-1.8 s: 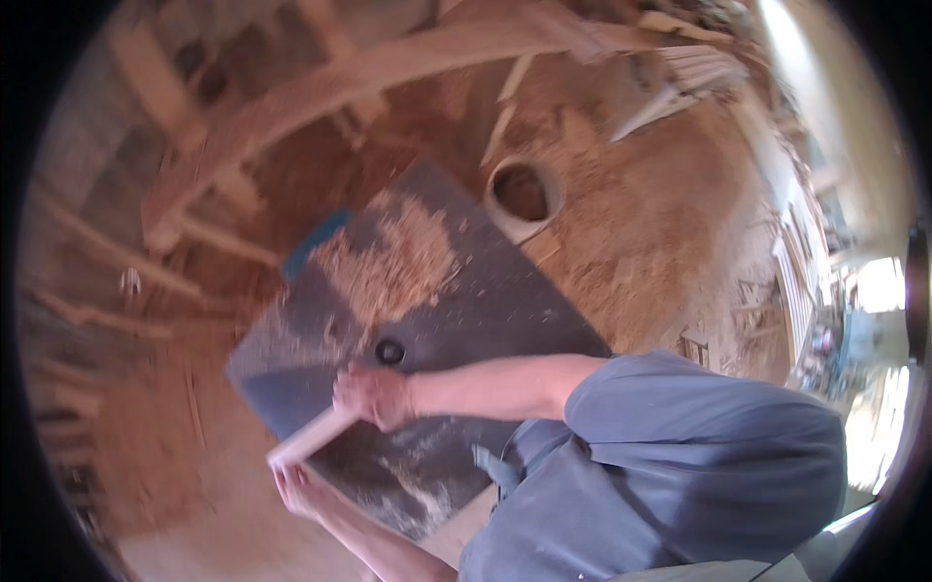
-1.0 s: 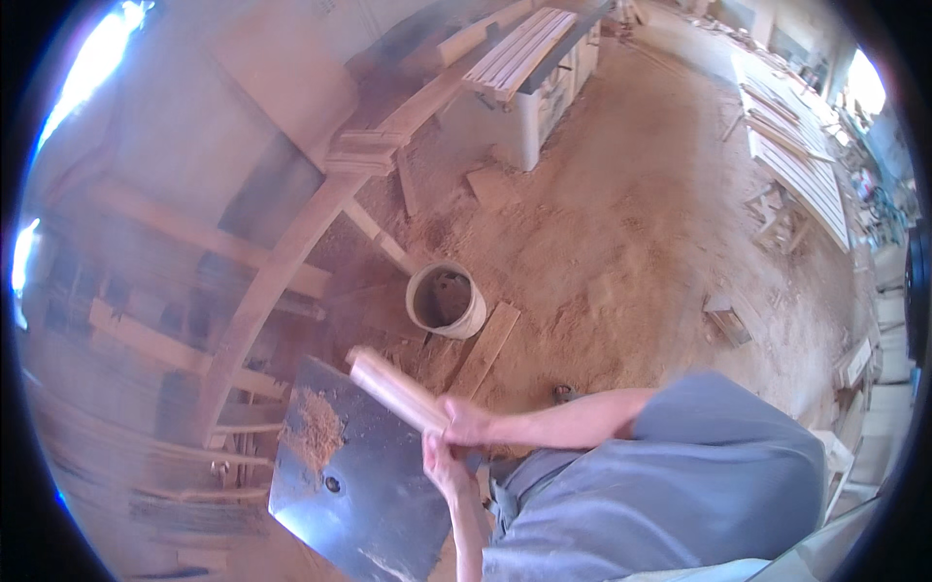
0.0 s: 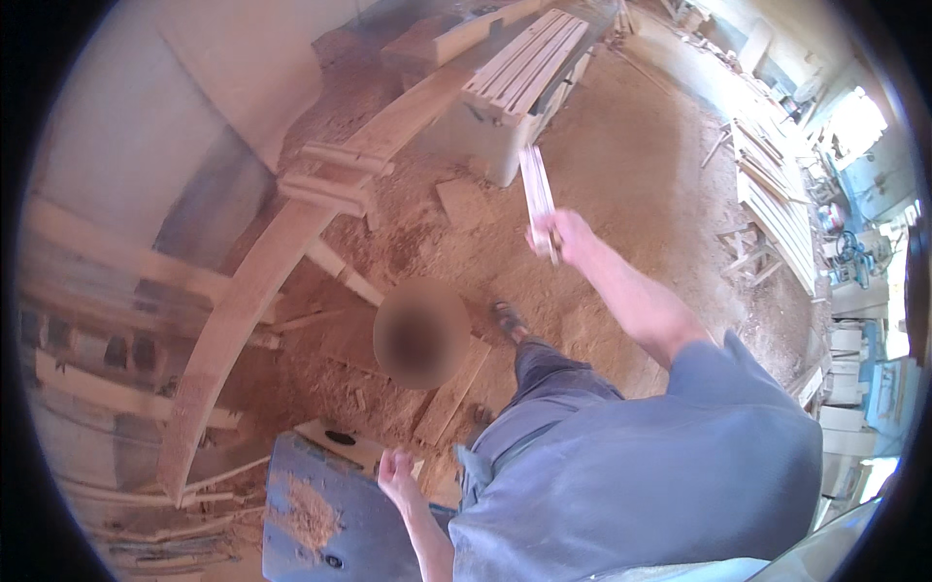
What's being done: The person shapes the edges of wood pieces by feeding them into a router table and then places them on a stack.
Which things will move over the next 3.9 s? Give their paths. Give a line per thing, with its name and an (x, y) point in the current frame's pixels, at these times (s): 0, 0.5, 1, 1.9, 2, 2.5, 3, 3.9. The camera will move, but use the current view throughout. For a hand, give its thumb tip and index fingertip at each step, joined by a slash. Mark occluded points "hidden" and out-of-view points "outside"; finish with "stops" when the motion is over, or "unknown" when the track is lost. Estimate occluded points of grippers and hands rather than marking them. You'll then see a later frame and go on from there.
short grooved wood piece: (540, 201) (513, 63) (513, 63) hidden hidden hidden hidden hidden
short grooved wood piece: (347, 157) (347, 157) (351, 157) (413, 529) (424, 547) (425, 568) (399, 569) (352, 564)
left hand: (402, 453)/(399, 448) (459, 418)/(451, 423) (475, 409)/(464, 412) (441, 512)/(423, 505) (456, 521)/(439, 517) (423, 560)/(411, 557) (389, 567)/(393, 571) (359, 565)/(359, 570)
right hand: (537, 221)/(532, 223) (448, 147)/(445, 153) (385, 180)/(378, 178) (491, 513)/(440, 485) (498, 511)/(445, 501) (473, 522)/(437, 530) (446, 537)/(414, 536) (410, 546)/(377, 539)

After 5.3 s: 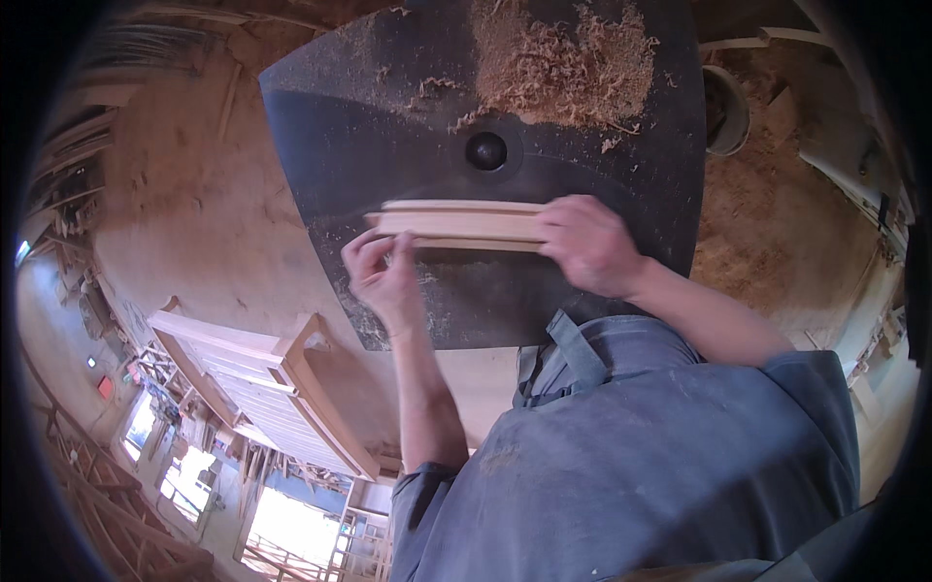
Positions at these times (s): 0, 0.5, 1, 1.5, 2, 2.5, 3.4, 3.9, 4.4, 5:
short grooved wood piece: (466, 224) (550, 211) (548, 200) (520, 178) (452, 163) (362, 180) (435, 167) (543, 201) (549, 199) (378, 188)
left hand: (407, 235)/(399, 243) (502, 202)/(486, 211) (500, 195)/(485, 203) (463, 181)/(448, 192) (385, 165)/(377, 176) (295, 190)/(286, 190) (363, 161)/(339, 161) (481, 191)/(472, 195) (488, 195)/(479, 201) (322, 209)/(314, 210)
right hand: (550, 248)/(547, 235) (617, 270)/(616, 233) (611, 274)/(613, 238) (593, 250)/(590, 210) (534, 222)/(520, 177) (422, 201)/(411, 178) (530, 210)/(515, 177) (622, 259)/(617, 225) (616, 255)/(615, 218) (450, 202)/(437, 182)

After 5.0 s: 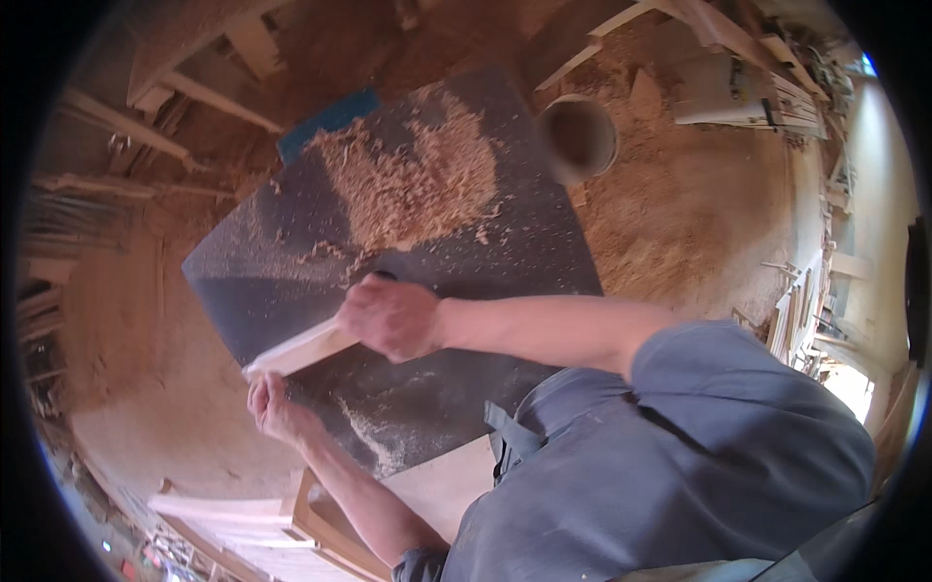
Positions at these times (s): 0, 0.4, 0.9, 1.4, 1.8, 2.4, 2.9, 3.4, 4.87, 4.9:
short grooved wood piece: (309, 346) (336, 405) (594, 280) (743, 213) (792, 163) (790, 110) (790, 110) hidden hidden hidden
short grooved wood piece: hidden (688, 3) (688, 3) (688, 3) (688, 3) outside (753, 109) (724, 329) (479, 336) (475, 333)
left hand: (272, 375)/(266, 378) (274, 432)/(262, 430) (613, 327)/(591, 295) (652, 261)/(640, 247) (684, 176)/(657, 158) (672, 32)/(667, 34) (729, 151)/(730, 123) (663, 376)/(613, 403) (426, 333)/(401, 335) (424, 333)/(400, 336)
right hand: (370, 339)/(352, 326) (396, 382)/(377, 361) (577, 321)/(569, 285) (716, 218)/(711, 222) (776, 164)/(768, 164) (781, 122)/(781, 123) (719, 97)/(697, 89) (732, 219)/(710, 195) (552, 324)/(535, 295) (550, 325)/(533, 297)

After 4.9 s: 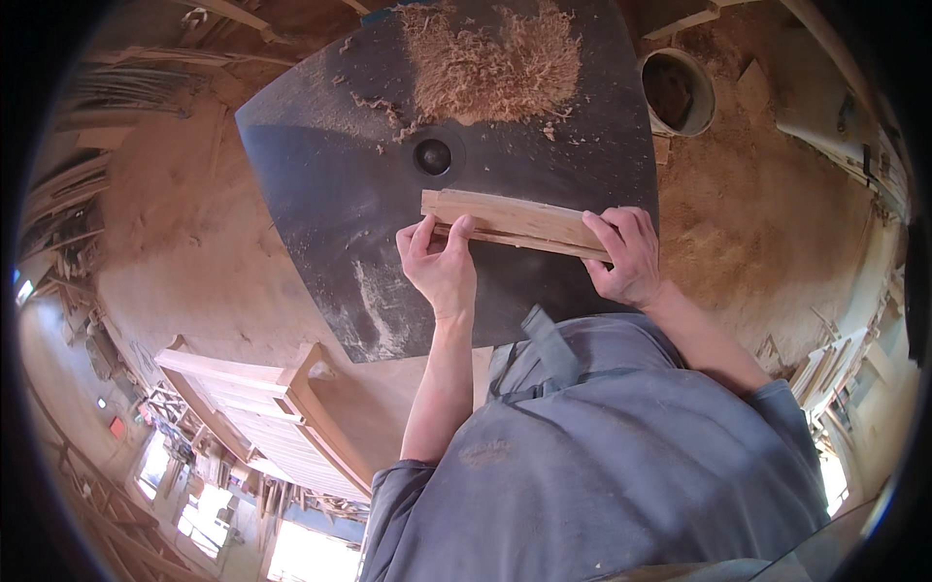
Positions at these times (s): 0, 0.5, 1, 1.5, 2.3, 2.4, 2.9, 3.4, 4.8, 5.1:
short grooved wood piece: (517, 223) (494, 199) (489, 192) (450, 180) (362, 209) (345, 218) (409, 216) (433, 183) (375, 209) (333, 242)
left hand: (467, 218)/(442, 214) (459, 209)/(432, 201) (451, 204)/(423, 198) (400, 198)/(380, 193) (296, 242)/(291, 239) (282, 251)/(280, 250) (358, 234)/(345, 228) (382, 189)/(372, 200) (313, 241)/(316, 250) (285, 284)/(280, 282)
right hand: (597, 256)/(590, 216) (588, 255)/(579, 214) (583, 252)/(573, 209) (552, 233)/(529, 184) (409, 220)/(382, 189) (386, 226)/(361, 198) (507, 241)/(482, 204) (529, 222)/(506, 177) (424, 213)/(397, 185) (378, 239)/(352, 227)

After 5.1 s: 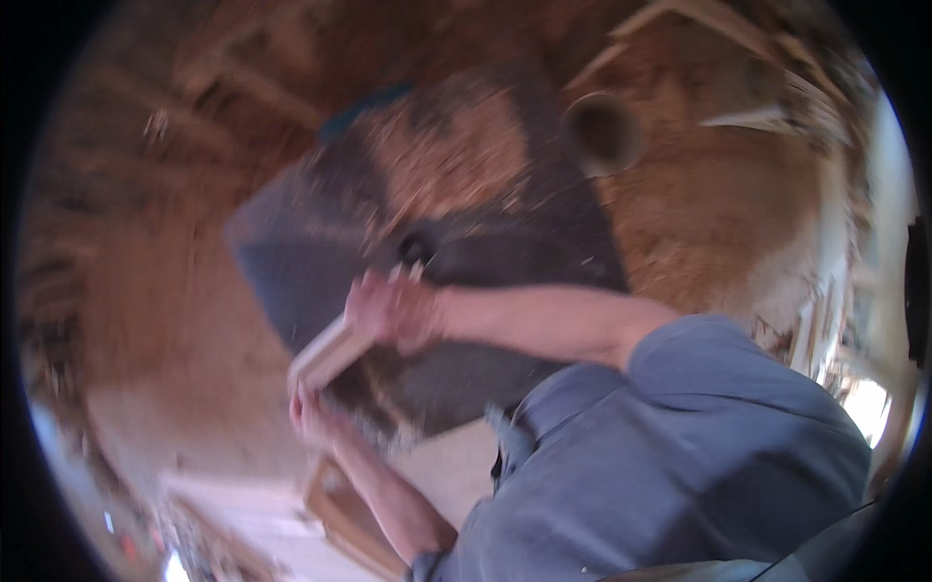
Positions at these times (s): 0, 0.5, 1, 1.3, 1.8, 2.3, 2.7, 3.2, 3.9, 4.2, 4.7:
short grooved wood piece: (342, 340) (395, 328) (704, 225) (746, 248) (815, 159) (814, 114) (828, 94) hidden hidden hidden hidden
long curved grooved wood rail: hidden (644, 23) (644, 23) (644, 23) (644, 23) (644, 23) (644, 23) (644, 23) (630, 15) (625, 25) (631, 11)
left hand: (300, 387)/(294, 386) (422, 356)/(385, 325) (694, 309)/(674, 271) (639, 290)/(622, 273) (655, 248)/(649, 241) (692, 134)/(680, 130) outside outside stops
right hand: (386, 329)/(362, 322) (475, 369)/(466, 324) (693, 276)/(685, 247) (732, 256)/(728, 254) (798, 149)/(799, 155) (798, 111)/(795, 111) (809, 54)/(813, 56) (639, 5)/(638, 7) (632, 12)/(631, 11) (633, 28)/(637, 31) (634, 5)/(636, 9)

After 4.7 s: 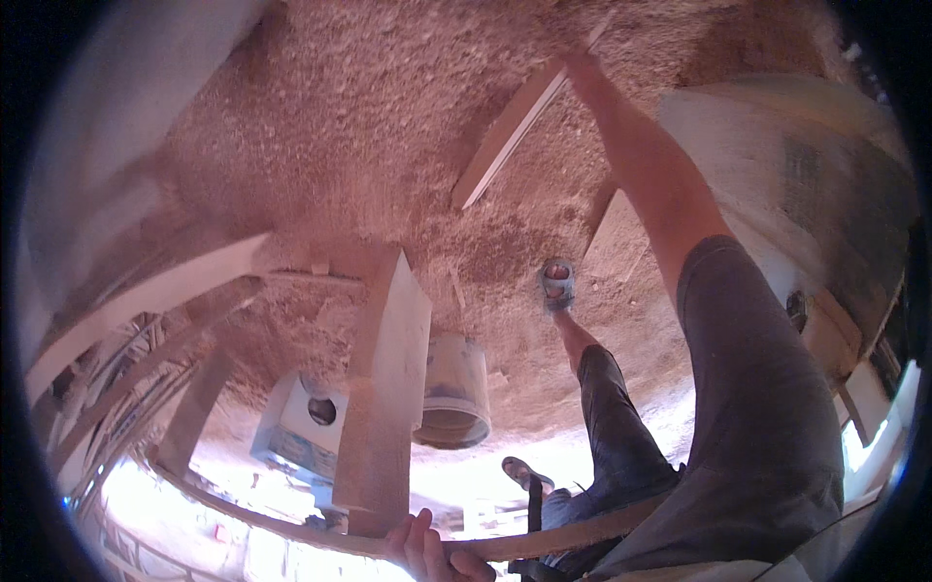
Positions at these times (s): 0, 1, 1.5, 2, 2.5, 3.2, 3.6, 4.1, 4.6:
long curved grooved wood rail: (524, 116) outside outside outside outside outside (374, 580) (359, 559) (358, 542)
left hand: (453, 551)/(424, 523) (458, 501)/(432, 489) outside/(450, 579) outside (423, 581)/(420, 576) (389, 556)/(386, 547) (347, 552)/(340, 550) (314, 541)/(306, 538) (301, 540)/(294, 537)
right hand: (549, 59)/(558, 56) (508, 345)/(473, 284) outside outside (441, 575)/(420, 574) (430, 557)/(415, 552) (445, 564)/(428, 566) (413, 561)/(398, 564) (415, 561)/(397, 563)

